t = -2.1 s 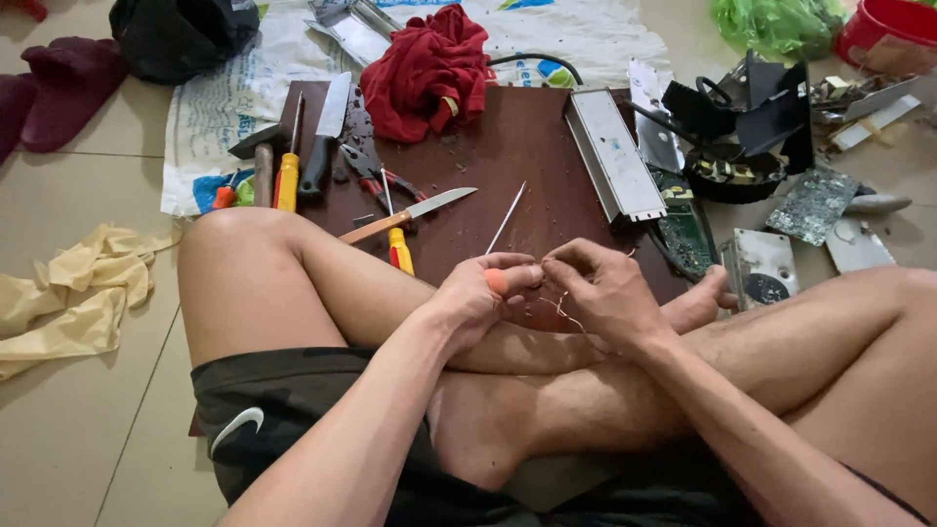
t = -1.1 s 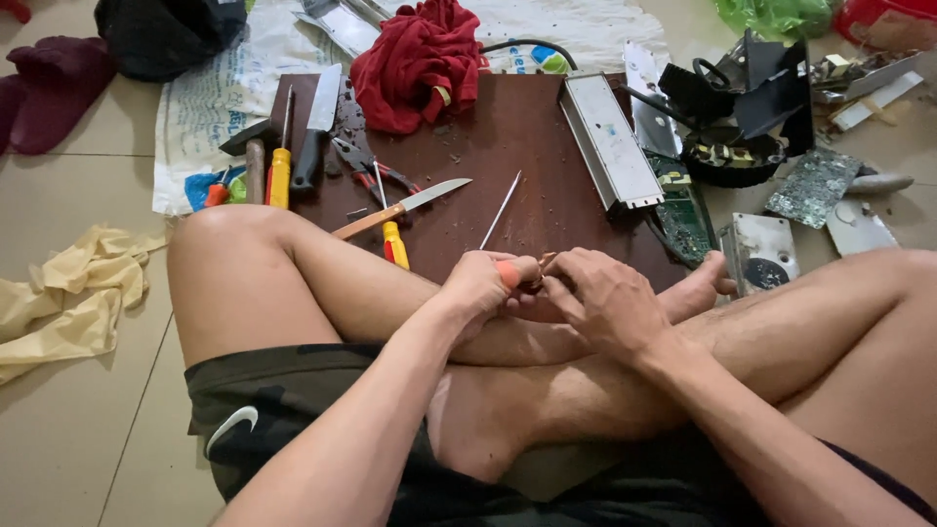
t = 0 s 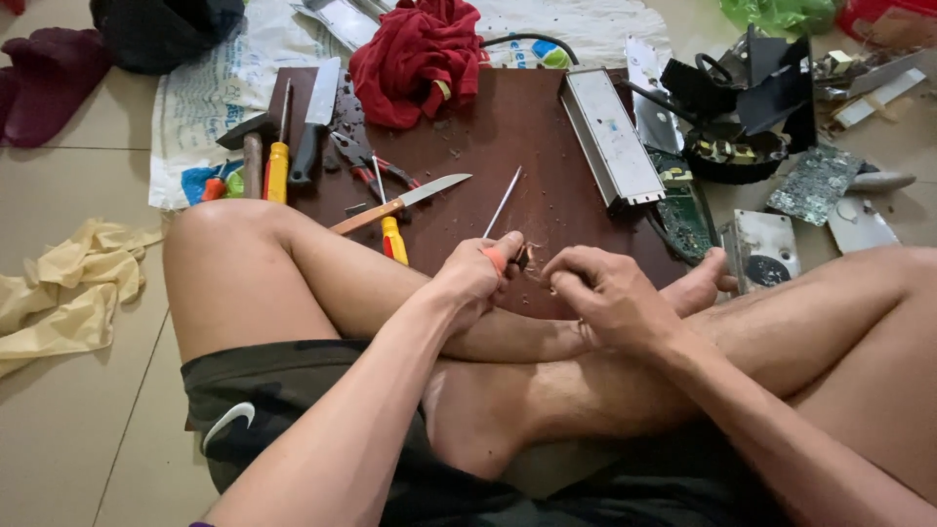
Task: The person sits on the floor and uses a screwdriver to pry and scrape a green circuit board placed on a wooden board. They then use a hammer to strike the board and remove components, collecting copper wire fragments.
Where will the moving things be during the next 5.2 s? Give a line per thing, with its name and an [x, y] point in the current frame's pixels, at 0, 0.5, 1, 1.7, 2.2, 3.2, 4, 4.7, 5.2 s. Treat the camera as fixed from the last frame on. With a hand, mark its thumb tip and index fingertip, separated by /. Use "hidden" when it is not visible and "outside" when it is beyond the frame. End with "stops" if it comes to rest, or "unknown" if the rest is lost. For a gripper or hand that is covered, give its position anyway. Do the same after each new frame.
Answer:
copper wire strands: [536, 266] [552, 264] [552, 281] [555, 271] [549, 260] [550, 276] [605, 287] stops
small black coil core: [521, 258] [523, 259] [529, 267] [515, 266] [503, 234] [530, 249] [514, 241] hidden hidden
left hand: [517, 234]/[520, 257] [515, 241]/[520, 261] [533, 244]/[538, 254] [506, 267]/[523, 248] [499, 231]/[489, 220] [524, 237]/[524, 243] [506, 232]/[508, 231] [517, 237]/[527, 247] [539, 250]/[535, 254]
right hand: [560, 282]/[543, 282] [571, 248]/[618, 185] [554, 256]/[544, 261] [569, 251]/[558, 262] [572, 254]/[564, 274] [562, 255]/[549, 196] [582, 240]/[578, 243] [678, 163]/[699, 156] [736, 163]/[759, 152]

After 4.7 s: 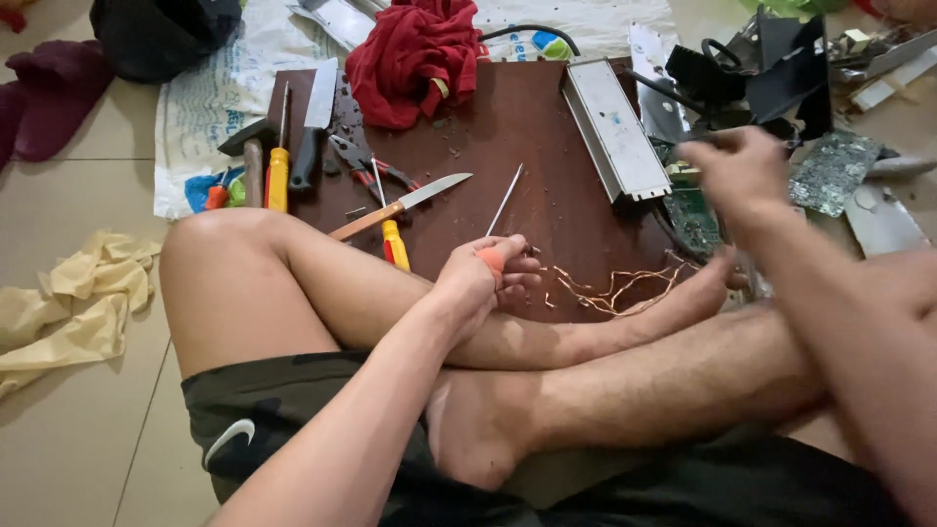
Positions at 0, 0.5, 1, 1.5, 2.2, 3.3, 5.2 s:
copper wire strands: [618, 290] [618, 290] [583, 296] [557, 242] [549, 285] hidden [583, 215]
left hand: [516, 241]/[526, 250] [539, 254]/[536, 257] [567, 311]/[567, 318] [543, 243]/[543, 260] [520, 218]/[549, 251] [569, 226]/[546, 235] [555, 238]/[555, 266]
right hand: [686, 155]/[709, 147] [750, 152]/[775, 139] [567, 311]/[599, 311] [581, 220]/[595, 244] [538, 232]/[532, 259] [531, 221]/[529, 243] [860, 209]/[880, 226]

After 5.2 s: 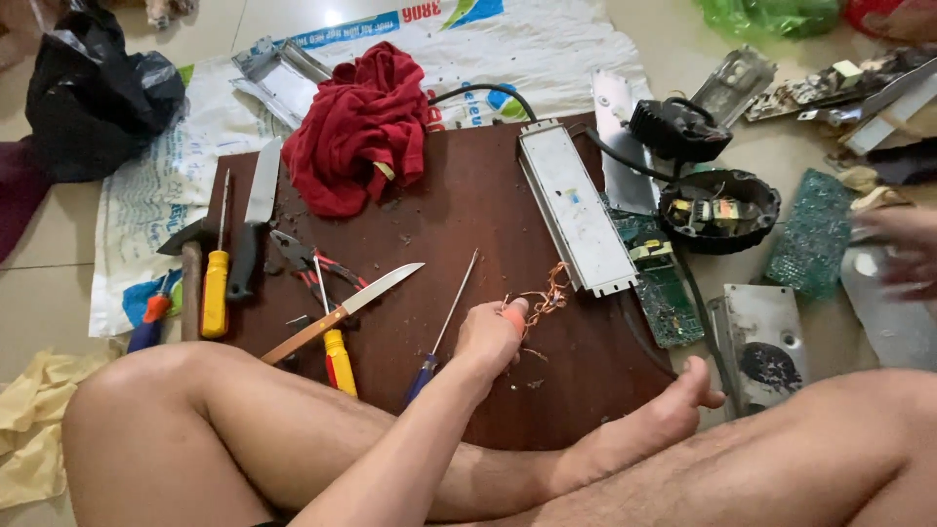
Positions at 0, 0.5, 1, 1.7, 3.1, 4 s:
copper wire strands: [545, 299] [545, 305] [545, 299] [545, 319] [587, 328] hidden
flat green circuit board: [810, 234] hidden hidden [883, 228] stops
left hand: [525, 306]/[529, 336] [526, 314]/[527, 342] [524, 310]/[528, 330] [532, 281]/[561, 309] [564, 277]/[605, 303] [551, 293]/[590, 321]

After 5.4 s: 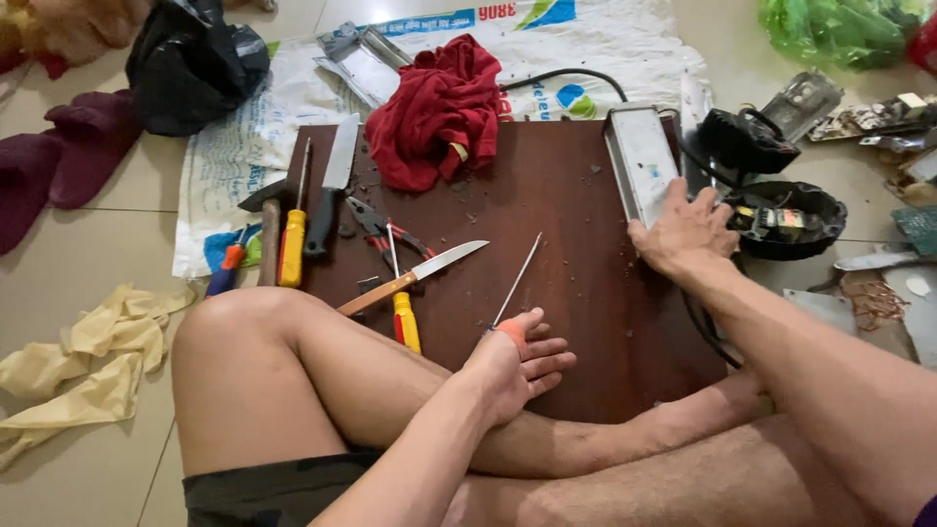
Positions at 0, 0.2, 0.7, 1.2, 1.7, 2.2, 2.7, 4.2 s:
green circuit board with yellow transformer: [762, 264] [762, 264] [762, 264] [754, 288] [744, 274] [611, 275] [544, 292] [544, 271]
thin blue-handled screwdriver: [502, 309] [502, 309] [502, 309] [502, 309] [502, 309] [491, 307] [465, 291] [479, 303]
left hand: [533, 309]/[542, 329] [531, 310]/[540, 328] [539, 317]/[553, 332] [541, 316]/[554, 327] [536, 315]/[548, 326] [490, 326]/[472, 305] [460, 315]/[458, 315] [261, 280]/[230, 280]
right hand: [633, 223]/[679, 193] [641, 212]/[690, 183] [767, 208]/[776, 205] [747, 269]/[734, 224] [735, 242]/[752, 218] [625, 248]/[621, 216] [565, 276]/[563, 238] [425, 286]/[413, 254]

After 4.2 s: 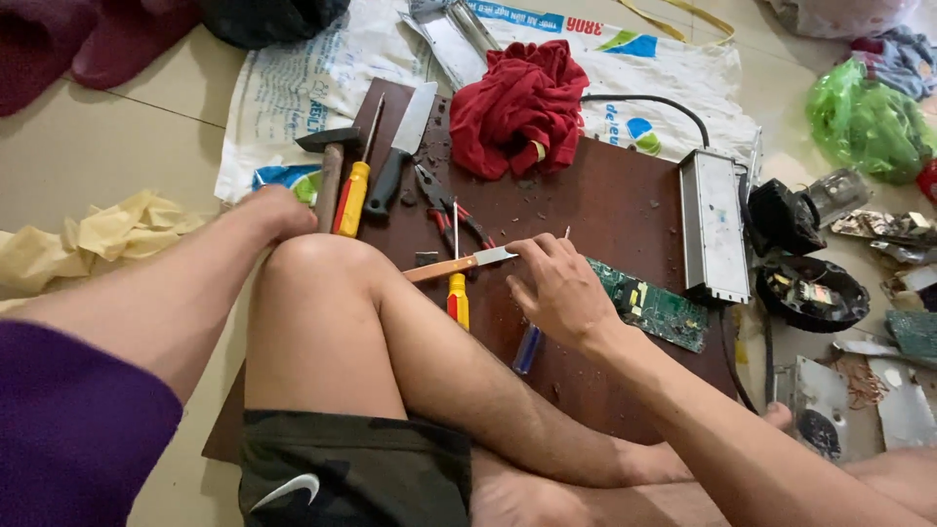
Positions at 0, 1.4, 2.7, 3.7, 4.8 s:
green circuit board with yellow transformer: [644, 305] [631, 301] [629, 306] [619, 296] [626, 298]
orange and blue screwdriver: hidden [719, 290] [708, 286] [676, 274] [681, 281]
wooden-handled hammer: [329, 184] [329, 184] [329, 184] [335, 155] [529, 280]
left hand: [323, 223]/[284, 213] [557, 304]/[545, 309] [558, 313]/[549, 316] [392, 167]/[358, 155] [615, 252]/[594, 237]
right hand: [516, 283]/[511, 249] [672, 302]/[675, 290] [667, 300]/[671, 303] [649, 298]/[651, 294] [658, 306]/[663, 297]

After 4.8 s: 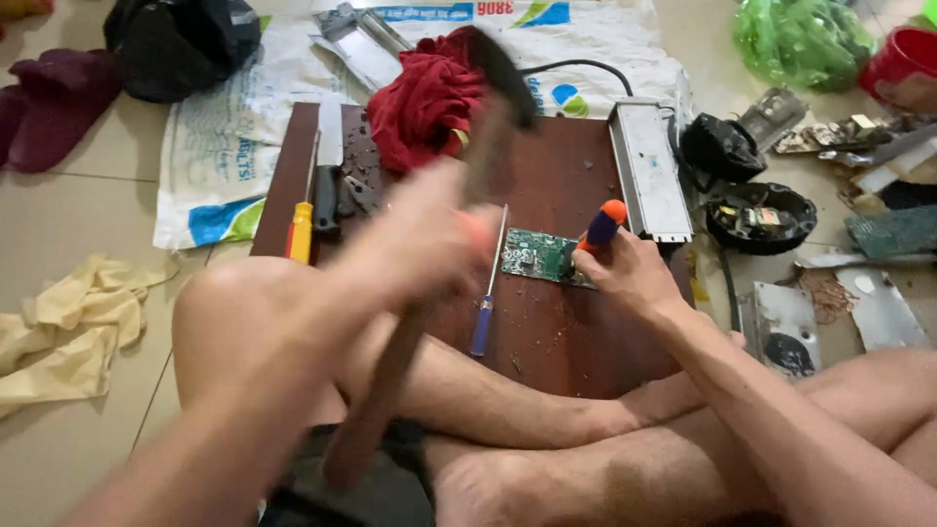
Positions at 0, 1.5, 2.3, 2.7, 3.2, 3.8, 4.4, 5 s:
green circuit board with yellow transformer: [553, 258] hidden [602, 264] [599, 264] [571, 260] [579, 263] [587, 263] [593, 265]
orange and blue screwdriver: [602, 228] hidden [595, 225] [559, 266] [554, 275] stops
wooden-handled hammer: [432, 263] [639, 167] [498, 263] [519, 287] [514, 292] stops
left hand: [484, 216]/[473, 207] [629, 205]/[602, 209] [583, 209]/[565, 189] [560, 244]/[547, 244] [546, 266]/[538, 268] stops
right hand: [583, 258]/[588, 248] [581, 285]/[592, 264] [567, 282]/[591, 277] [574, 280]/[589, 274] [598, 281]/[587, 267] [591, 289]/[595, 272] [588, 280]/[603, 281] [599, 291]/[604, 281]

